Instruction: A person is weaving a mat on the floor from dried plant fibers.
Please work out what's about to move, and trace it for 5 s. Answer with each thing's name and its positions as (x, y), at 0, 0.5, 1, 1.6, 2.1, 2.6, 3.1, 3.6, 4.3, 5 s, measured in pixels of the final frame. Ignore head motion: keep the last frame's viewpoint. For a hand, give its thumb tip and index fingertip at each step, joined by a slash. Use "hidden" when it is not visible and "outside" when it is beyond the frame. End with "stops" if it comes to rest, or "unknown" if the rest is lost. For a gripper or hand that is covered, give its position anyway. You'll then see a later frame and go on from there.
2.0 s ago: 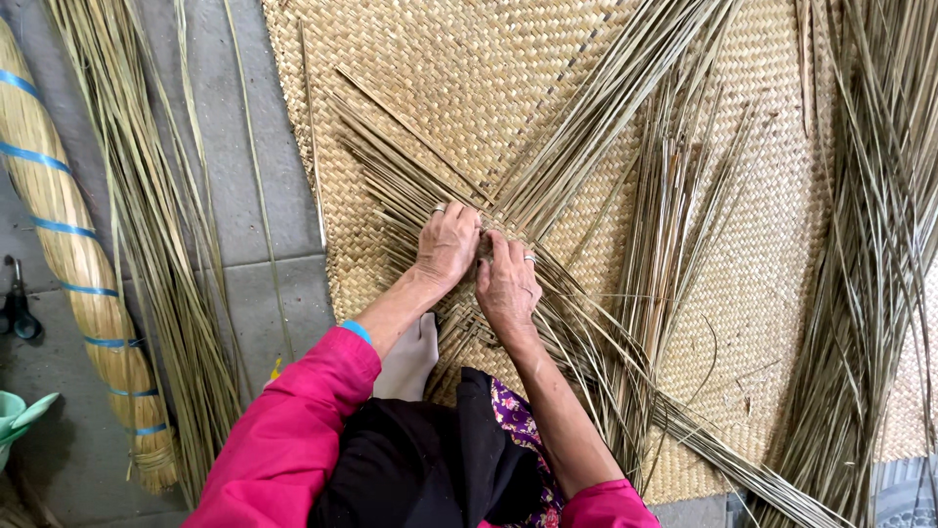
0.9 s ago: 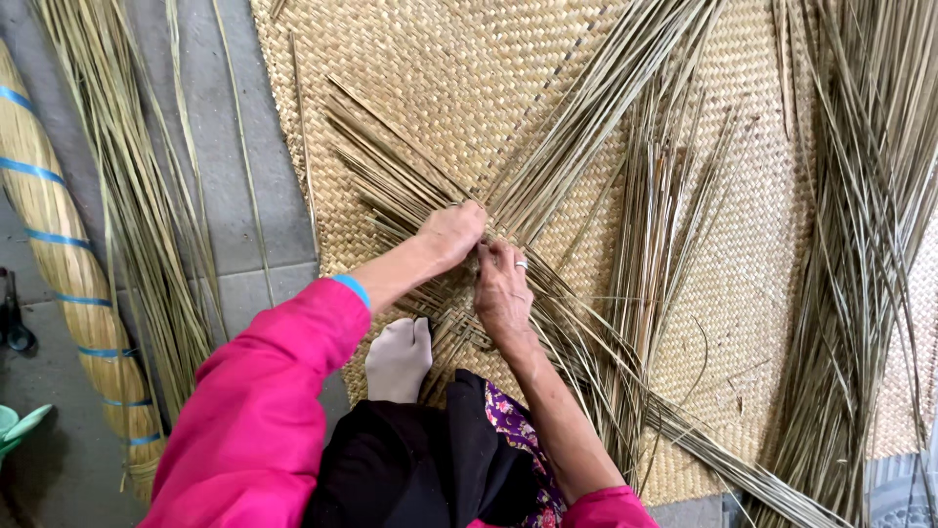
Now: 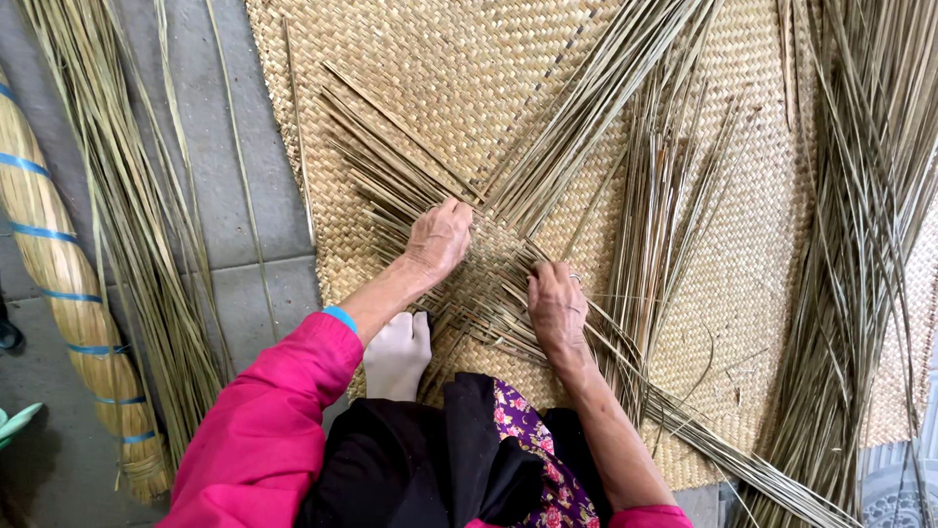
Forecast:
right hand: (531, 280)/(534, 272) (528, 279)/(532, 276) (536, 279)/(535, 274) (533, 275)/(533, 271) (533, 277)/(535, 272) (478, 239)/(473, 226) (490, 193)/(481, 189) (488, 187)/(485, 186) (502, 196)/(492, 198) (476, 248)/(487, 210)

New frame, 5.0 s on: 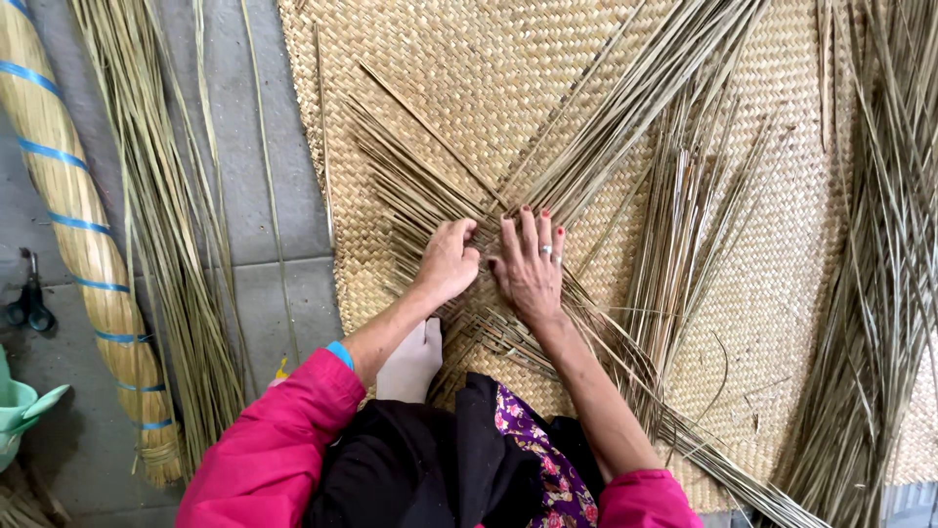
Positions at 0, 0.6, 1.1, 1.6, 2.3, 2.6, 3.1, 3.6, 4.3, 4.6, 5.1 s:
left hand: (473, 254)/(477, 231) (490, 269)/(488, 240) (482, 259)/(494, 229) (477, 265)/(494, 229) (511, 216)/(508, 210) (514, 211)/(508, 204) (510, 205)/(508, 204) (512, 222)/(505, 216) (523, 231)/(513, 224) (559, 235)/(552, 219) (561, 223)/(557, 216)
right hand: (494, 254)/(506, 217) (488, 256)/(507, 221) (517, 261)/(526, 240) (521, 252)/(522, 240) (563, 239)/(572, 235) (552, 259)/(551, 251) (543, 235)/(541, 241) (547, 238)/(544, 225) (540, 230)/(539, 224) (562, 220)/(560, 209) (664, 265)/(677, 268)

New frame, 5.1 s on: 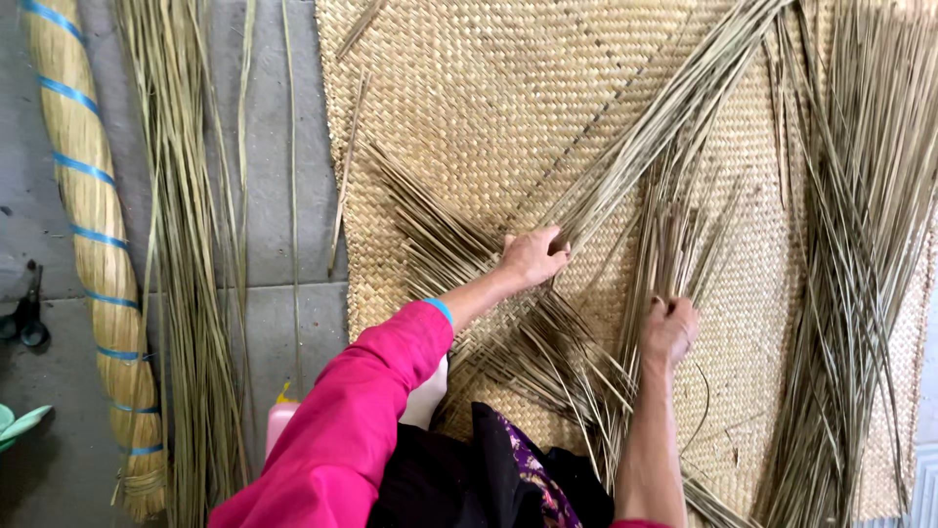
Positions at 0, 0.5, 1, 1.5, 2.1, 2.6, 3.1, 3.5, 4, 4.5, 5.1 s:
single dried reed strip: (674, 293) (687, 292) (682, 299) (656, 289) (565, 277) (529, 257) (488, 230) (494, 233) (508, 242) hidden hidden
left hand: (565, 258)/(560, 252) (570, 261)/(564, 252) (571, 267)/(567, 255) (573, 270)/(574, 257) (569, 270)/(573, 250) (495, 225)/(500, 224) (425, 164)/(434, 165) (474, 197)/(481, 190) (498, 239)/(500, 238) (515, 235)/(520, 232) (512, 229)/(538, 223)
right hand: (654, 301)/(666, 305) (691, 302)/(681, 298) (691, 302)/(689, 299) (666, 288)/(668, 283) (563, 286)/(565, 280) (568, 284)/(561, 277) (560, 286)/(557, 278) (562, 286)/(558, 277) (563, 285)/(556, 276) (562, 276)/(565, 274) (554, 272)/(551, 276)

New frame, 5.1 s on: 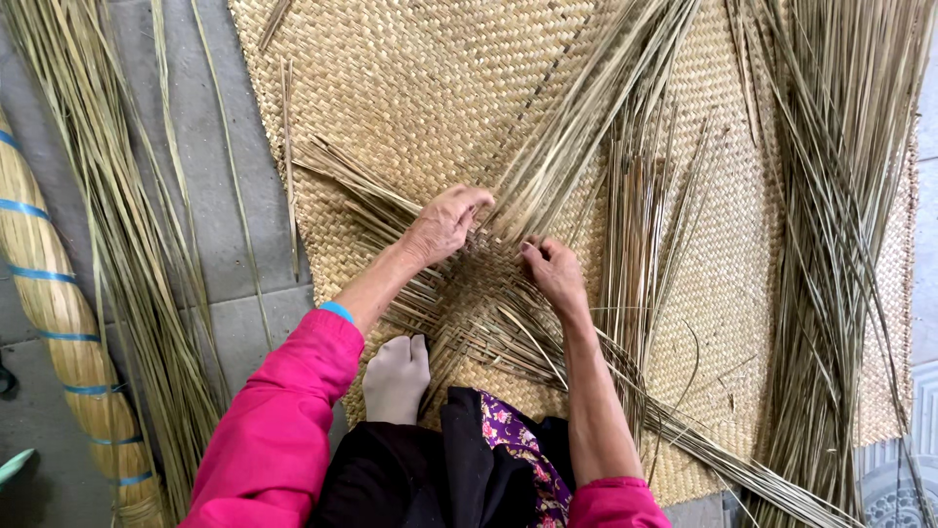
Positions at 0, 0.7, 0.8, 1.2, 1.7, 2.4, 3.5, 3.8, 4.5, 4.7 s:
single dried reed strip: hidden hidden hidden hidden hidden hidden (640, 270) (643, 269) (571, 264) (563, 264)
left hand: (474, 214)/(498, 205) (499, 233)/(482, 225) (503, 225)/(489, 230) (502, 237)/(505, 229) (507, 236)/(499, 237) (541, 238)/(531, 236) (529, 219)/(534, 210) stops
right hand: (522, 253)/(520, 257) (509, 232)/(518, 247) (510, 235)/(516, 243) (517, 237)/(514, 239) (517, 234)/(514, 230) (544, 202)/(534, 200) (642, 274)/(646, 268) (648, 271)/(644, 260) (576, 272)/(571, 254) (572, 274)/(567, 258)

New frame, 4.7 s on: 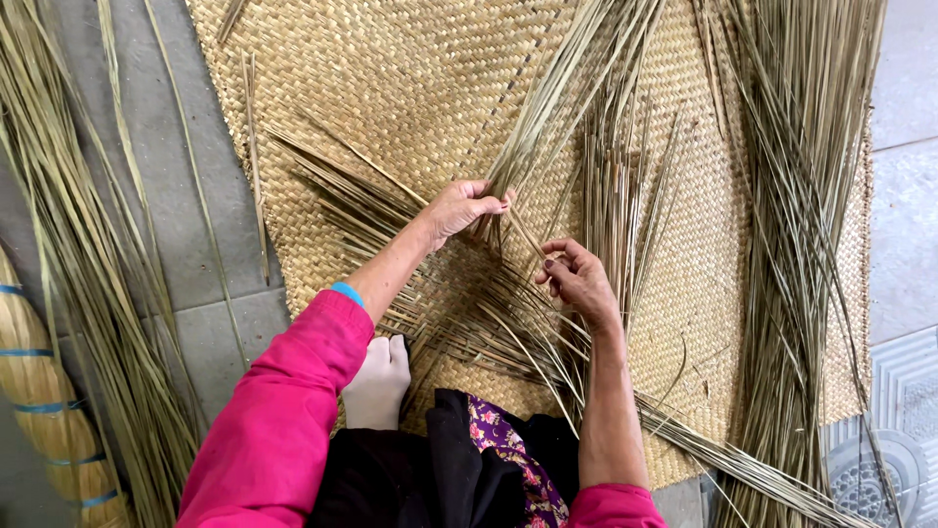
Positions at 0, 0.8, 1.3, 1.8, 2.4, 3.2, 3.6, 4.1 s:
single dried reed strip: (541, 254) (531, 221) (460, 211) (467, 205) hidden hidden hidden hidden
thin dried reed strip: hidden (581, 249) (542, 238) (536, 231) (542, 187) (565, 188) (567, 207) hidden
left hand: (508, 207)/(512, 195) (502, 199)/(493, 185) (374, 162)/(367, 121) (445, 186)/(454, 183) (550, 207)/(554, 157) (536, 209)/(536, 222) (525, 177)/(533, 185) (525, 180)/(532, 187)
right hand: (550, 264)/(545, 248) (581, 262)/(575, 255) (546, 268)/(538, 258) (536, 253)/(528, 240) (563, 245)/(553, 242) (569, 222)/(551, 216) (551, 234)/(547, 239) (626, 232)/(683, 226)

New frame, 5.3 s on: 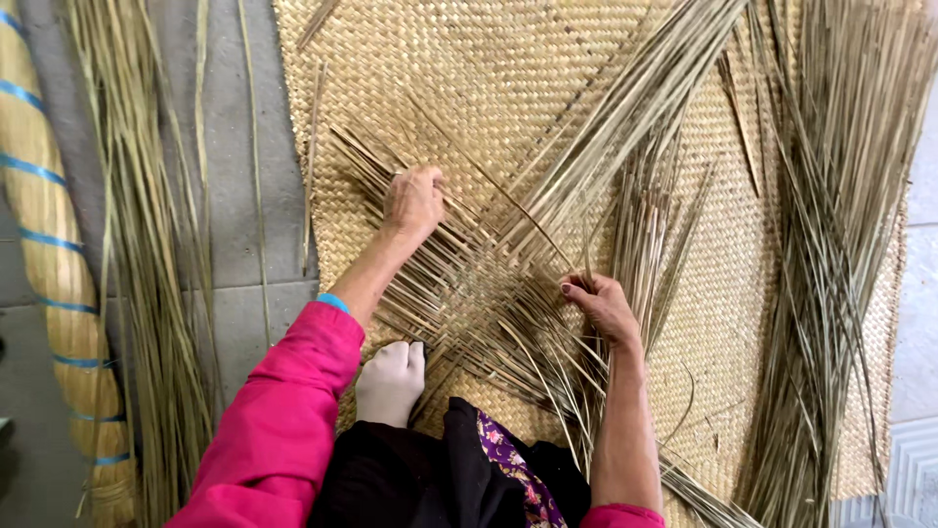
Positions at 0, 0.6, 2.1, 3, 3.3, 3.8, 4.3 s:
thin dried reed strip: (545, 239) (541, 222) (558, 235) (539, 226) (541, 218) (547, 200) (593, 203)
left hand: (436, 191)/(443, 183) (475, 229)/(476, 226) (503, 241)/(501, 223) (508, 243)/(500, 236) (509, 252)/(497, 251) (514, 249)/(504, 248) (563, 243)/(553, 245)
right hand: (561, 290)/(561, 285) (554, 280)/(555, 273) (548, 260)/(550, 267) (534, 261)/(546, 253) (536, 251)/(533, 252) (534, 245)/(538, 252) (604, 242)/(602, 232)

